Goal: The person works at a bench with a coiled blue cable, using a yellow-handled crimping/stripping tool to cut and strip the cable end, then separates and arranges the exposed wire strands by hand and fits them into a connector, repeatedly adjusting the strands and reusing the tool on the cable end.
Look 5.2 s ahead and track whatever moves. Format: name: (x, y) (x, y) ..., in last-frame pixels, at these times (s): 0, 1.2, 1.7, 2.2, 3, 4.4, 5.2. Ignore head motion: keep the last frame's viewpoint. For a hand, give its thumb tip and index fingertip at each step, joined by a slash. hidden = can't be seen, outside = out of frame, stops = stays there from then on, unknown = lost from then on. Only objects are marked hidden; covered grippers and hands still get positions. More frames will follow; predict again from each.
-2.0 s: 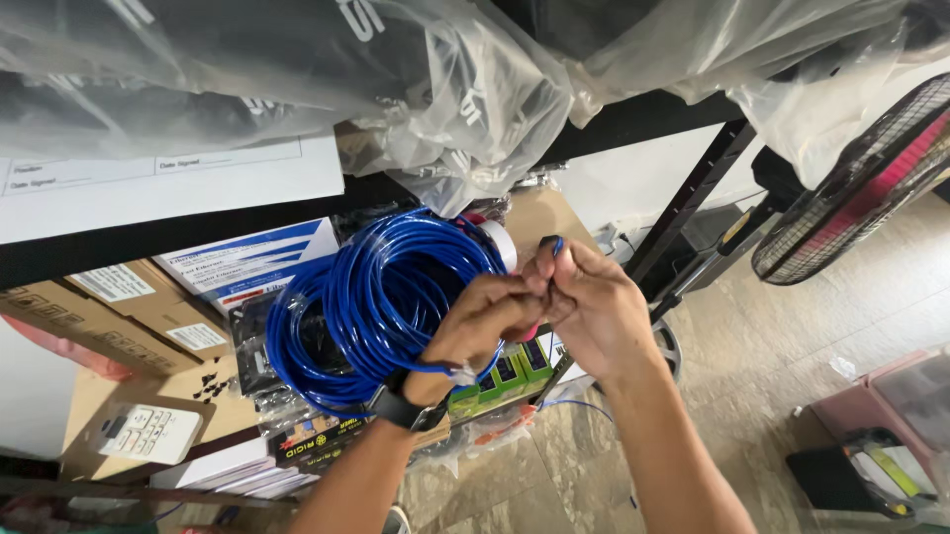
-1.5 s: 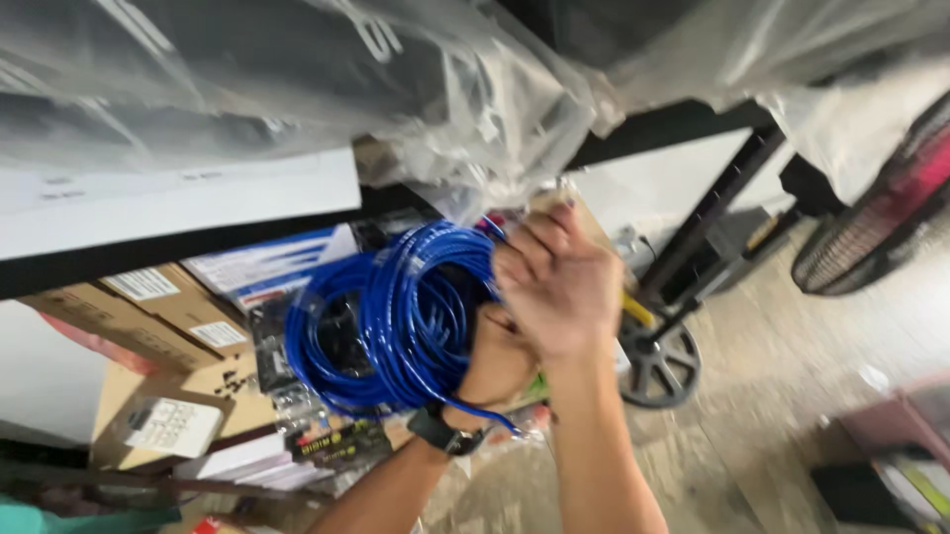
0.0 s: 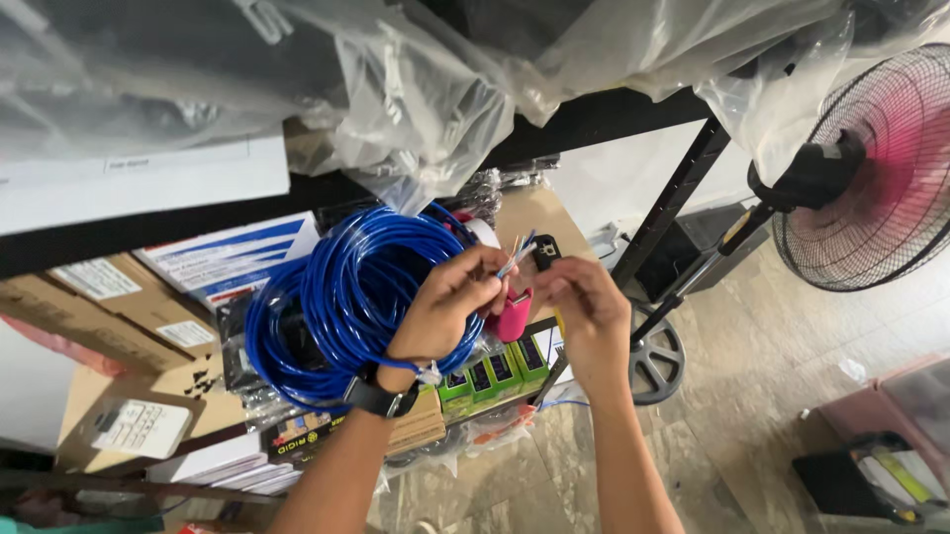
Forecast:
coiled blue network cable: (389, 294) (382, 283) (378, 283) (380, 289) (383, 292) (403, 308) (418, 315)
yellow-handled crimping tool: (555, 267) (555, 267) (555, 267) (555, 267) (555, 267) (555, 267) (570, 288)
left hand: (496, 281)/(512, 274) (507, 324)/(506, 265) (474, 345)/(511, 294) (471, 323)/(461, 310) (480, 341)/(473, 337) (510, 380)/(497, 376) (512, 381)/(512, 388)
right hand: (558, 282)/(554, 268) (540, 326)/(560, 297) (512, 341)/(533, 301) (511, 346)/(525, 315) (519, 344)/(528, 330) (529, 359)/(519, 375) (554, 323)/(586, 284)

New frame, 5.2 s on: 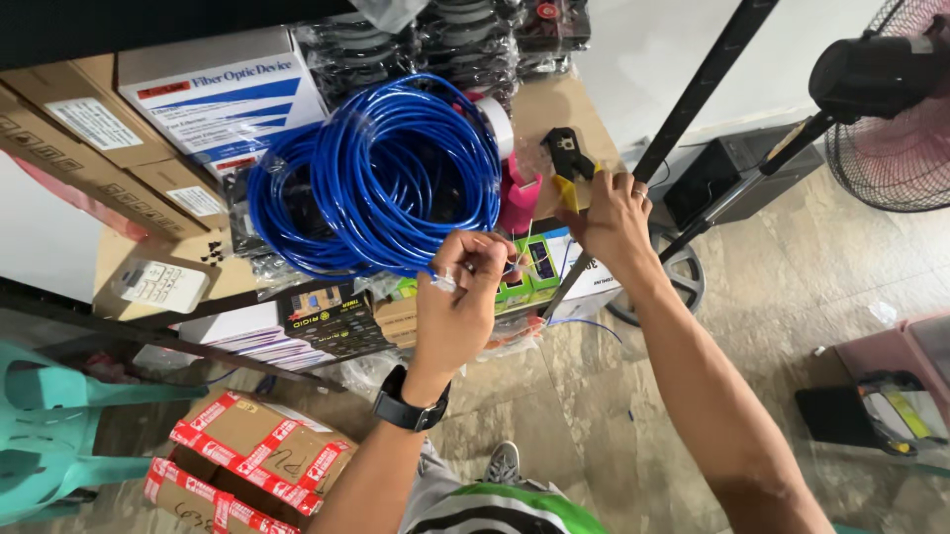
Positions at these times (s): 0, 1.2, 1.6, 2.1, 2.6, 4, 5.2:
coiled blue network cable: (408, 175) (407, 170) (407, 173) (399, 173) (403, 177) (396, 182) (383, 170)
yellow-handled crimping tool: (574, 168) (528, 227) (557, 196) (536, 206) (518, 203) (520, 228) (490, 220)
left hand: (500, 249)/(500, 257) (518, 235)/(532, 234) (520, 215)/(531, 212) (517, 200)/(536, 195) (500, 192)/(514, 182) (512, 242)/(490, 182) (341, 252)/(335, 255)
right hand: (560, 217)/(598, 178) (562, 295)/(587, 167) (569, 297)/(618, 157) (549, 302)/(598, 172) (535, 290)/(573, 183) (519, 289)/(509, 237) (487, 258)/(476, 219)

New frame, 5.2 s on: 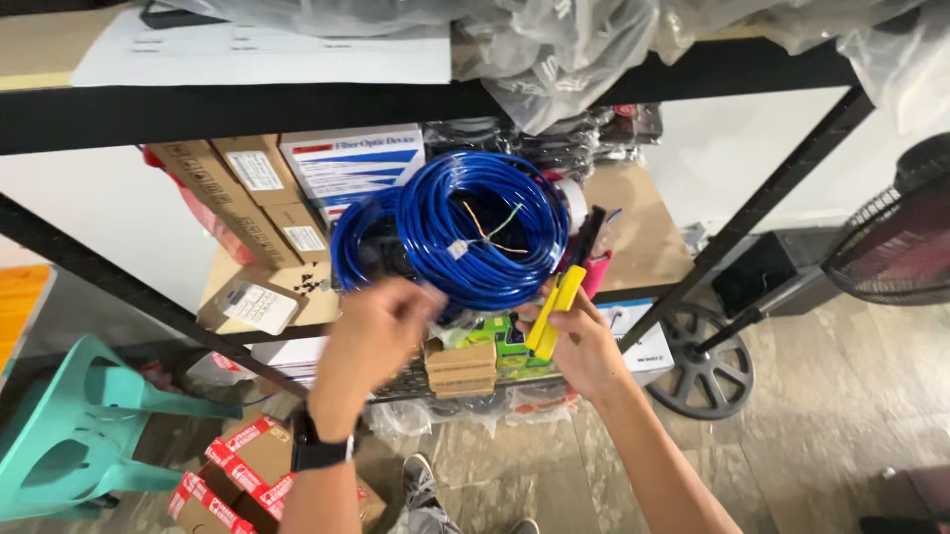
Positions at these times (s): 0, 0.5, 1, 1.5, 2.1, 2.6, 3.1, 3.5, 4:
yellow-handled crimping tool: (566, 285) (625, 275) (638, 254) (642, 230) stops
left hand: (436, 297)/(427, 299) (555, 268)/(564, 253) (569, 240)/(581, 223) (572, 253)/(575, 248) (573, 252)/(577, 245) (573, 249)/(576, 238) (571, 247)/(574, 238) (572, 244)/(573, 239) (568, 239)/(572, 239)
right hand: (558, 320)/(550, 282) (599, 313)/(609, 272) (610, 278)/(639, 262) (633, 267)/(613, 278) (591, 266)/(602, 270) (610, 274)/(606, 255) (611, 267)/(603, 252) (606, 260)/(602, 252) (606, 256)/(605, 248)

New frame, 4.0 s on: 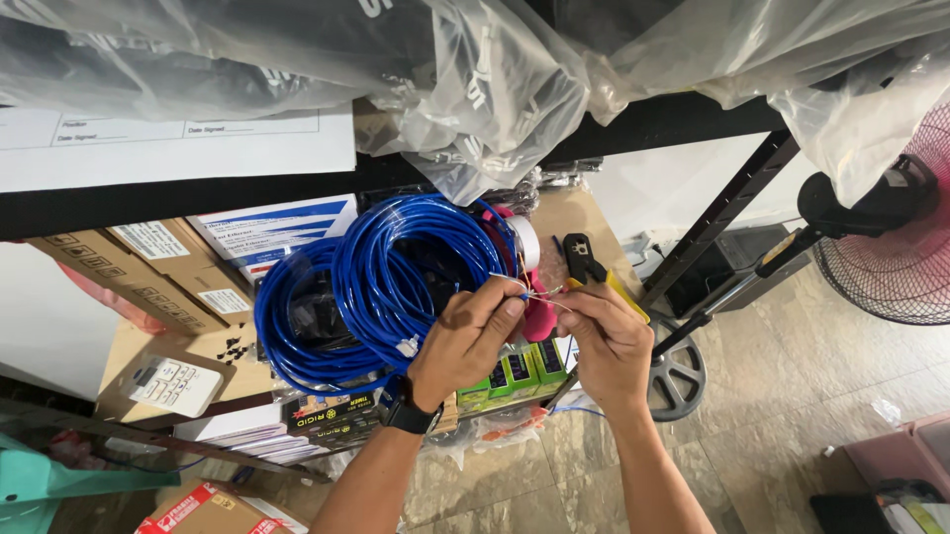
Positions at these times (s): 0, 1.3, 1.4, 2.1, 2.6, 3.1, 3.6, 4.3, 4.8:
right hand: (560, 310)/(558, 301) (522, 331)/(524, 323) (519, 342)/(520, 330) (558, 318)/(552, 328) (593, 287)/(603, 284) (567, 319)/(559, 301) (557, 305)/(548, 311) (532, 333)/(542, 321) (516, 338)/(515, 334)

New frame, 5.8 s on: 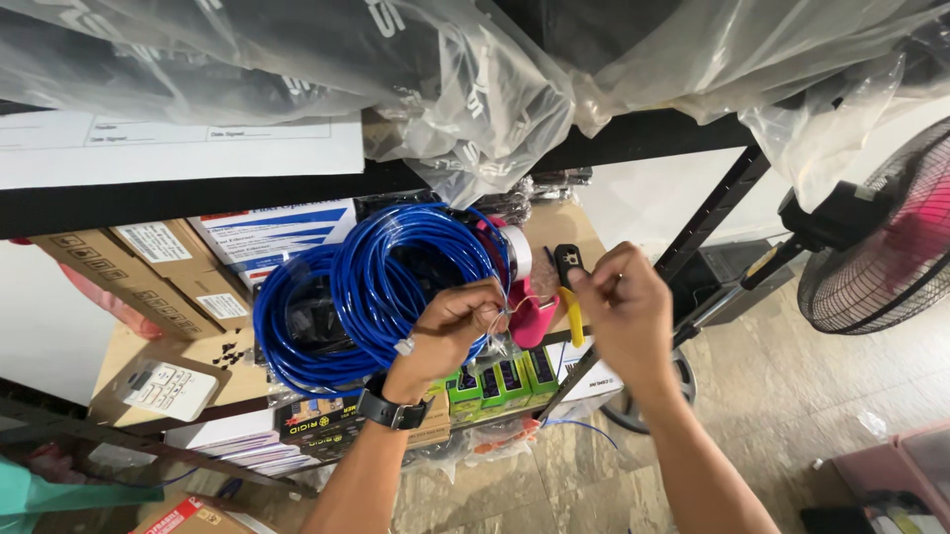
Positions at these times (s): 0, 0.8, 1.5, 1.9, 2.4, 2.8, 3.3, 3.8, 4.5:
left hand: (502, 308)/(502, 320) (504, 313)/(501, 328) (502, 315)/(504, 329) (503, 312)/(501, 329) (502, 320)/(511, 329) (511, 331)/(516, 324) (509, 324)/(510, 328) (513, 339)/(516, 342) (494, 316)/(495, 320)
right hand: (573, 275)/(594, 283) (530, 317)/(541, 308) (522, 336)/(544, 333) (568, 309)/(556, 294) (552, 317)/(541, 313) (541, 319)/(543, 313) (536, 328)/(531, 312) (526, 318)/(525, 312) (540, 290)/(539, 289)

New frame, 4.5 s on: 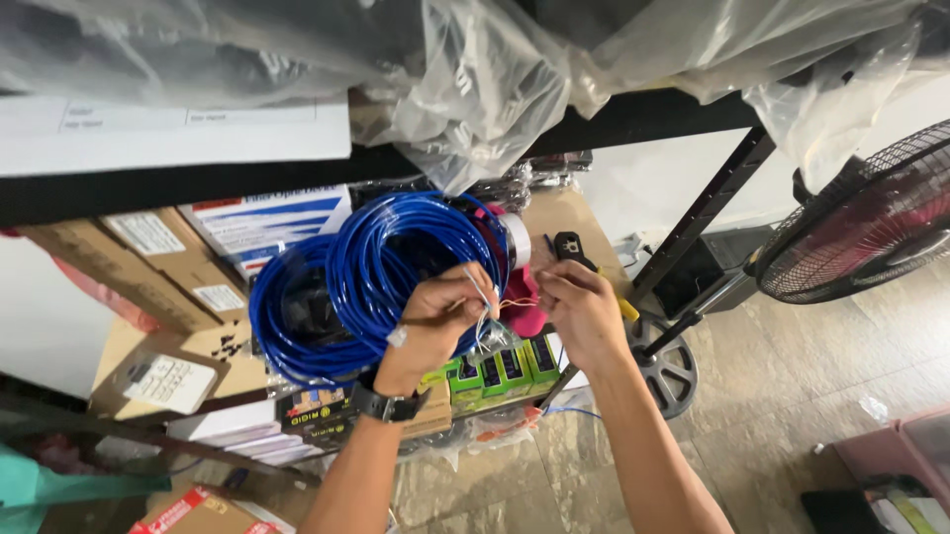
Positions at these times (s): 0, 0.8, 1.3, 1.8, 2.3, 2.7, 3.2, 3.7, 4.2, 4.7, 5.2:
left hand: (492, 305)/(494, 309) (504, 322)/(510, 322) (492, 324)/(498, 306) (434, 381)/(439, 362) (458, 393)/(467, 389) (448, 428)/(447, 398) (430, 365)/(436, 378) (438, 402)/(429, 407) (437, 369)/(430, 380) (469, 384)/(468, 377) (477, 377)/(477, 375)
right hand: (540, 278)/(539, 277) (530, 269)/(521, 275) (487, 331)/(487, 312) (482, 361)/(476, 342) (484, 375)/(475, 355) (480, 388)/(465, 357) (468, 370)/(475, 370) (467, 371)/(466, 363) (468, 376)/(473, 372) (478, 381)/(487, 382) (515, 352)/(501, 347)

